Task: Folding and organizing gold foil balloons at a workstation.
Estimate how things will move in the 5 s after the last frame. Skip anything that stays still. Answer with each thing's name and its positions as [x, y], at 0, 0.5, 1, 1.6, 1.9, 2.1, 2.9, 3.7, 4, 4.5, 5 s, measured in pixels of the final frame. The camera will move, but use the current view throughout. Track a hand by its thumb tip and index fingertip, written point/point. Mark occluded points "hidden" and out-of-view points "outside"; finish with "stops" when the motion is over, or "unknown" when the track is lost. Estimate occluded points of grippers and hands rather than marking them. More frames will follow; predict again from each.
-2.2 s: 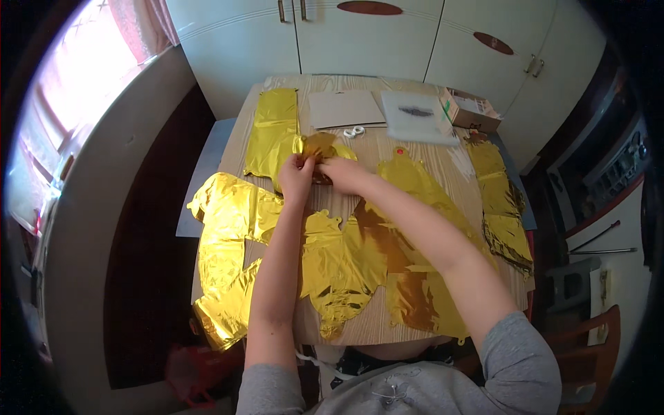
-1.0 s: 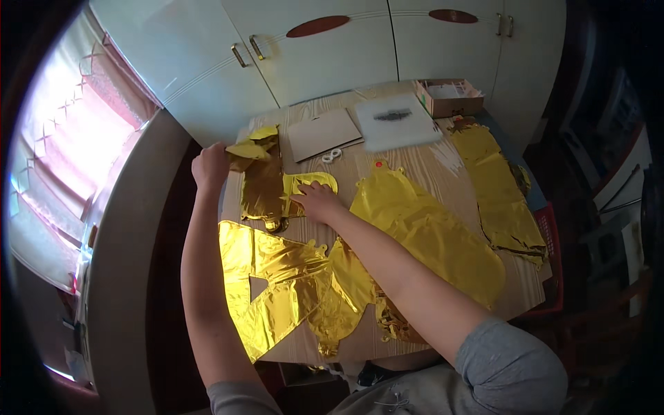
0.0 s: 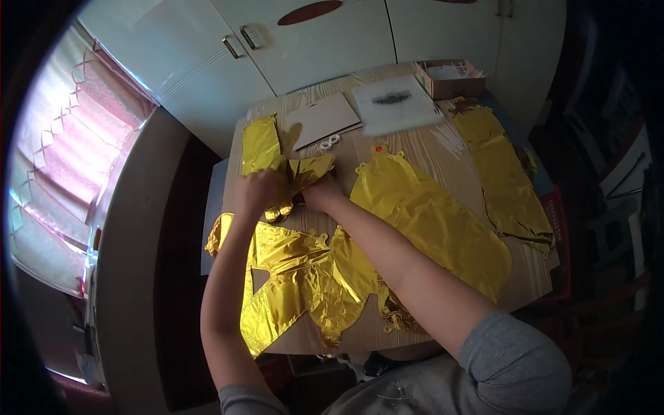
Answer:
gold foil L-shaped balloon: [274, 161] [274, 166] [252, 148] [298, 184] [375, 236] [396, 242] [454, 292] [441, 285] [437, 287] stops
left hand: [273, 176]/[268, 182] [290, 192]/[285, 189] [204, 129]/[204, 132] [264, 182]/[259, 191] [379, 298]/[375, 296] [420, 319]/[419, 311] [445, 312]/[440, 285] [398, 254]/[389, 227] [397, 250]/[385, 228] stops
right hand: [299, 189]/[296, 174] [304, 184]/[299, 172] [306, 193]/[292, 184] [292, 193]/[281, 183] [377, 180]/[348, 207] [410, 193]/[391, 212] [475, 265]/[462, 243] [483, 260]/[473, 248] [481, 260]/[470, 251] [479, 264]/[469, 253] [468, 260]/[462, 250]

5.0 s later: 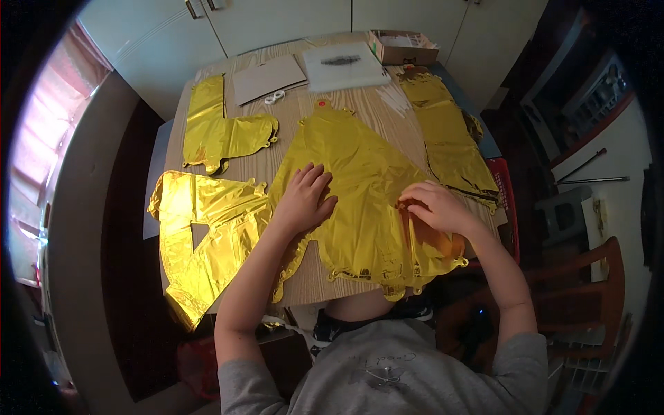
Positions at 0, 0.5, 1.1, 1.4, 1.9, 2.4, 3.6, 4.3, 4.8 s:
left hand: [333, 199]/[328, 175] [332, 199]/[327, 175] [348, 191]/[350, 164] [353, 196]/[352, 162] [353, 197]/[352, 161] [355, 198]/[352, 161] [356, 198]/[351, 169] [354, 194]/[349, 173] [370, 197]/[375, 188]
right hand: [410, 209]/[403, 199] [366, 200]/[364, 185] [365, 200]/[363, 185] [368, 191]/[367, 177] [383, 164]/[391, 154] [392, 168]/[396, 171] [378, 188]/[371, 172] [379, 197]/[364, 155] [378, 196]/[364, 154]

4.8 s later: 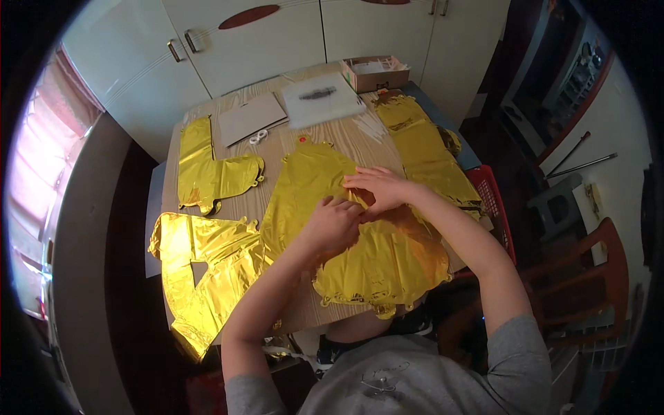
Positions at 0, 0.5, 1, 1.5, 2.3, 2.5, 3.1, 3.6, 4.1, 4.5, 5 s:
gold foil L-shaped balloon: [369, 261] [368, 262] [372, 264] [375, 268] [371, 267] [368, 265] [347, 259] [344, 262] [351, 272] stops
left hand: [356, 224]/[359, 215] [353, 217]/[349, 183] [351, 216]/[348, 184] unknown
right hand: [364, 222]/[347, 183] [366, 225]/[346, 175] [412, 248]/[412, 221] [423, 291]/[416, 296] [430, 272]/[434, 270] [401, 280]/[410, 280] [332, 298]/[338, 295] [354, 298]/[352, 284] [389, 270]/[382, 250] [382, 274]/[374, 253] [381, 277]/[374, 255]

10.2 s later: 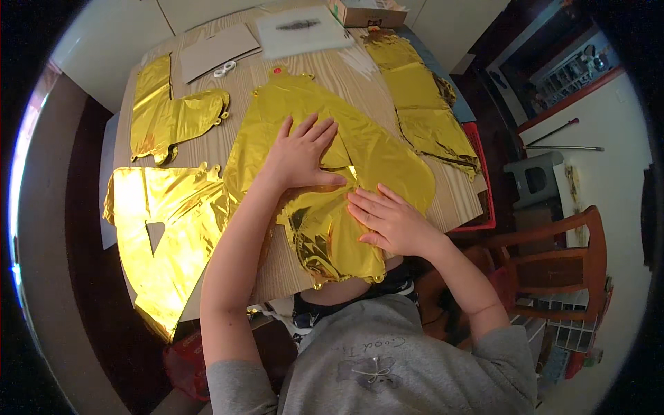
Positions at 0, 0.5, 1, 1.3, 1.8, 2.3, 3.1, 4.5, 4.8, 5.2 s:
gold foil L-shaped balloon: [330, 233] [332, 234] [349, 238] [357, 237] [354, 239] [356, 243] [353, 244] [352, 238] stops
right hand: [362, 242]/[353, 207] [361, 240]/[355, 189] [359, 241]/[355, 185] [358, 243]/[355, 187] [368, 256]/[361, 207] [387, 264]/[377, 247] [357, 212]/[351, 195] [370, 240]/[366, 212] [379, 259]/[373, 235] [388, 266]/[384, 260]

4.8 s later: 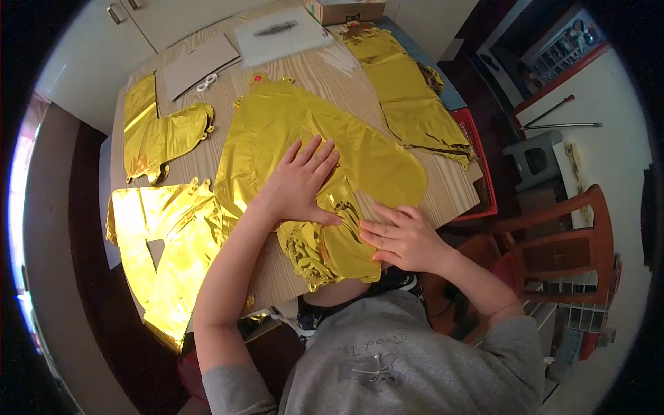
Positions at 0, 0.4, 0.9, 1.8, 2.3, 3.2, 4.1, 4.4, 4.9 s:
large gold foil A-shaped balloon: [308, 129] [308, 129] [295, 128] [295, 121] [295, 155] [290, 148] [278, 169] stops
left hand: [337, 221]/[332, 150] [336, 221]/[332, 150] [337, 221]/[331, 152] [317, 209]/[314, 154] [259, 146]/[265, 120] unknown
right hand: [375, 258]/[367, 234] [385, 264]/[379, 258] [403, 175]/[416, 150] [341, 222]/[349, 209] [291, 239]/[297, 225] [298, 248]/[303, 236] [347, 194]/[339, 179] stops

